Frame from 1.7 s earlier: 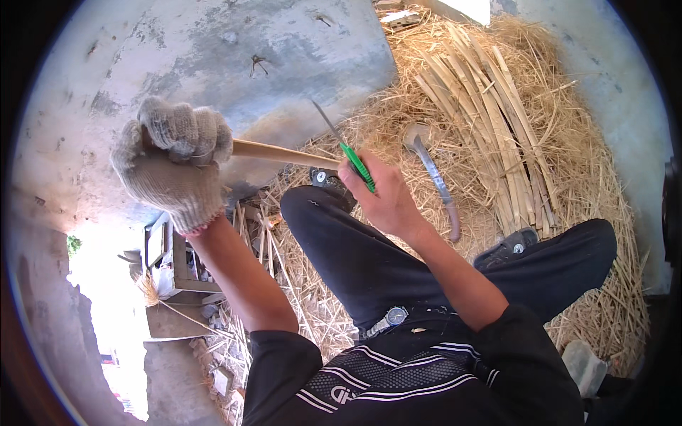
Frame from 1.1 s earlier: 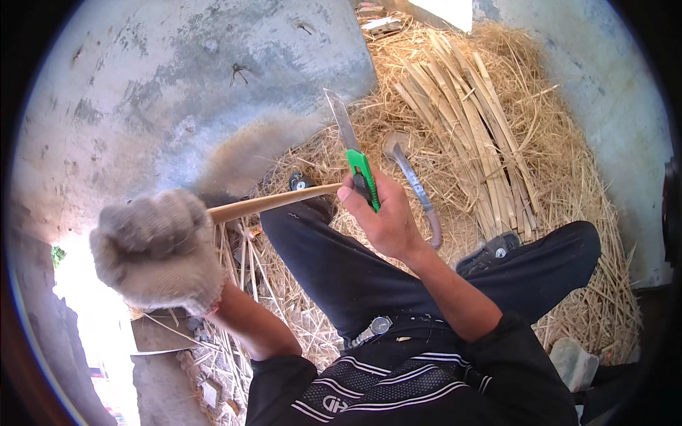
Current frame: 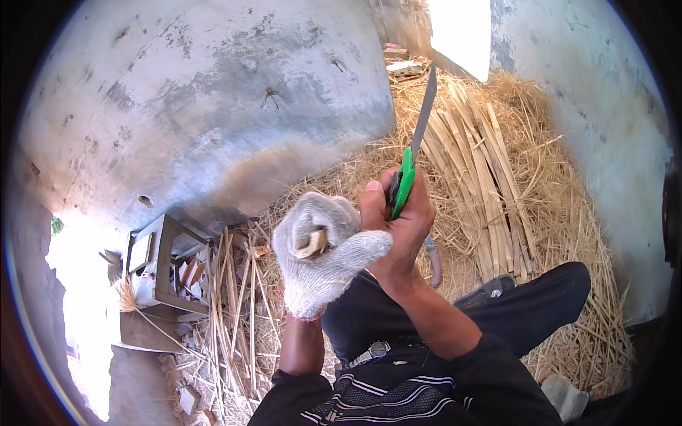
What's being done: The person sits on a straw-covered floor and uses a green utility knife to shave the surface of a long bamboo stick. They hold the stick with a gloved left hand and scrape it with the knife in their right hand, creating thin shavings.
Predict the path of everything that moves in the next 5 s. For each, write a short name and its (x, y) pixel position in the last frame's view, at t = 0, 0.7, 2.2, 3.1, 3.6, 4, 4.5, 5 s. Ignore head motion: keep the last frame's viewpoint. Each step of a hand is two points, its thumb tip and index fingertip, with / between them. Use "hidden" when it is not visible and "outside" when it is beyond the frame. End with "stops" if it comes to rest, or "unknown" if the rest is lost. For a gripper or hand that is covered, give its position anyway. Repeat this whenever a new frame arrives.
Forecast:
green utility knife: (409, 159) (434, 151) (338, 222) (357, 226) (343, 232) (345, 220) (337, 217) (329, 222)
long bamboo stick: (313, 244) (304, 238) (325, 218) (330, 222) (319, 219) (312, 217) (310, 212) (315, 207)
left hand: (384, 234)/(348, 224) (369, 229)/(331, 231) (275, 222)/(233, 219) (264, 224)/(263, 211) (235, 217)/(240, 207) (250, 210)/(220, 206) (232, 204)/(219, 198) (234, 207)/(213, 200)
right hand: (368, 180)/(382, 191) (394, 176)/(393, 193) (338, 248)/(348, 243) (357, 242)/(367, 239) (347, 250)/(356, 246) (347, 235)/(354, 229) (342, 234)/(346, 227) (338, 241)/(343, 236)

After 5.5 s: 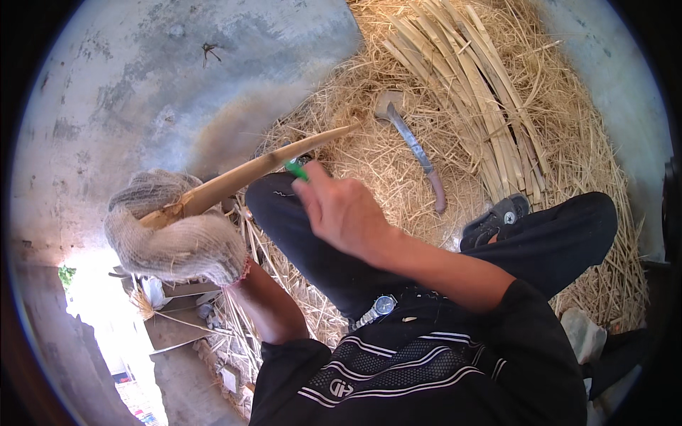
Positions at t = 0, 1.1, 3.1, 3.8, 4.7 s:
green utility knife: (294, 168) (300, 161) (338, 133) (343, 133) (355, 113)
long bamboo stick: (256, 168) (237, 170) (229, 143) (238, 140) (236, 141)
left hand: (136, 218)/(122, 208) (110, 226)/(120, 197) (102, 179)/(110, 181) (92, 185)/(108, 168) (100, 169)/(103, 161)
right hand: (310, 184)/(319, 175) (311, 179)/(322, 172) (346, 142)/(350, 143) (336, 138)/(342, 135) (348, 122)/(354, 126)

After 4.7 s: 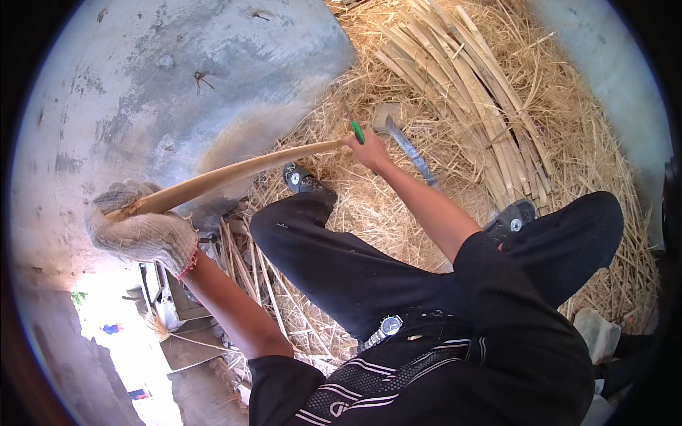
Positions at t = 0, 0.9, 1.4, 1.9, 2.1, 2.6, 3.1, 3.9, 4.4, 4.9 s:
green utility knife: (356, 130) (353, 131) (294, 135) (269, 191) (331, 159) (334, 149) (314, 151) (341, 154) (345, 149) (348, 145)
long bamboo stick: (237, 171) (238, 182) (223, 184) (233, 180) (238, 176) (237, 173) (231, 175) (237, 172) (257, 143) (226, 179)
left hand: (105, 213)/(108, 202) (107, 242)/(115, 212) (108, 227)/(126, 201) (120, 218)/(118, 206) (115, 223)/(123, 199) (103, 223)/(125, 191) (98, 208)/(136, 205) (100, 202)/(138, 212) (92, 196)/(135, 196) (113, 219)/(126, 202)
right hand: (350, 140)/(356, 144) (342, 142)/(344, 143) (293, 148)/(299, 149) (282, 199)/(294, 194) (321, 173)/(327, 169) (341, 162)/(348, 165) (319, 162)/(324, 159) (340, 167)/(348, 164) (399, 170)/(404, 171) (352, 154)/(360, 155)

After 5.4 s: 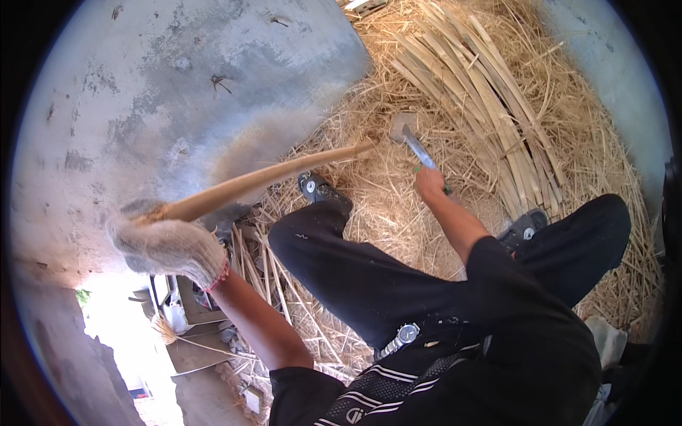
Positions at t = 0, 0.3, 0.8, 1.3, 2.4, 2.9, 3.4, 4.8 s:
green utility knife: (447, 191) (350, 154) (297, 220) (310, 222) (363, 175) (375, 171) (292, 270) (314, 226)
long bamboo stick: (259, 178) (241, 201) (264, 211) (282, 220) (290, 209) (265, 211) (288, 240) (302, 230)
left hand: (128, 221)/(132, 218) (121, 251)/(145, 232) (189, 232)/(157, 241) (215, 223)/(173, 242) (159, 240)/(198, 225) (184, 234)/(161, 230) (233, 290)/(200, 255) (230, 270)/(205, 241)
right hand: (405, 172)/(410, 168) (351, 171)/(358, 167) (303, 243)/(320, 238) (321, 244)/(338, 238) (359, 203)/(368, 200) (382, 196)/(385, 191) (318, 302)/(330, 282) (331, 257)/(350, 250)

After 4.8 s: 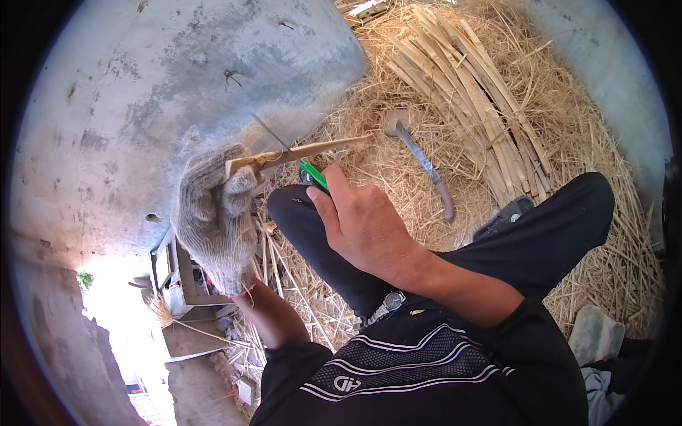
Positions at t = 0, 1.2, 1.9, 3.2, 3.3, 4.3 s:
long bamboo stick: (295, 153) (295, 152) (289, 157) (275, 162) (274, 162) (271, 154)
left hand: (238, 174)/(223, 158) (221, 170)/(215, 167) (223, 177)/(213, 173) (222, 186)/(206, 176) (222, 183)/(207, 173) (223, 179)/(205, 174)
right hand: (319, 193)/(336, 193) (327, 176)/(340, 174) (313, 180)/(329, 182) (313, 180)/(327, 181) (318, 177)/(332, 178) (309, 180)/(325, 182)

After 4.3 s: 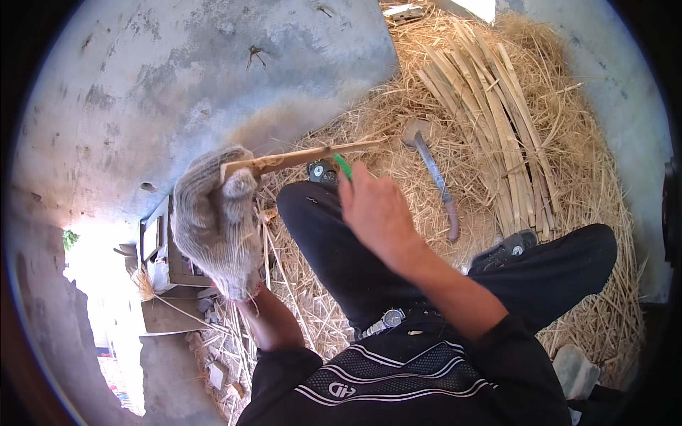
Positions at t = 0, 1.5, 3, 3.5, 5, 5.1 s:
green utility knife: (341, 163) (420, 178) (343, 172) (418, 171) (321, 178) hidden
long bamboo stick: (305, 157) (306, 162) (317, 173) (286, 166) (295, 172) (315, 156)
left hand: (244, 177)/(223, 166) (175, 156)/(194, 171) (186, 162)/(206, 173) (130, 156)/(114, 154) (149, 160)/(163, 140) (155, 145)/(171, 127)
right hand: (333, 187)/(348, 192) (418, 188)/(423, 193) (349, 186)/(362, 188) (414, 183)/(416, 186) (355, 192)/(357, 190) (415, 213)/(419, 215)

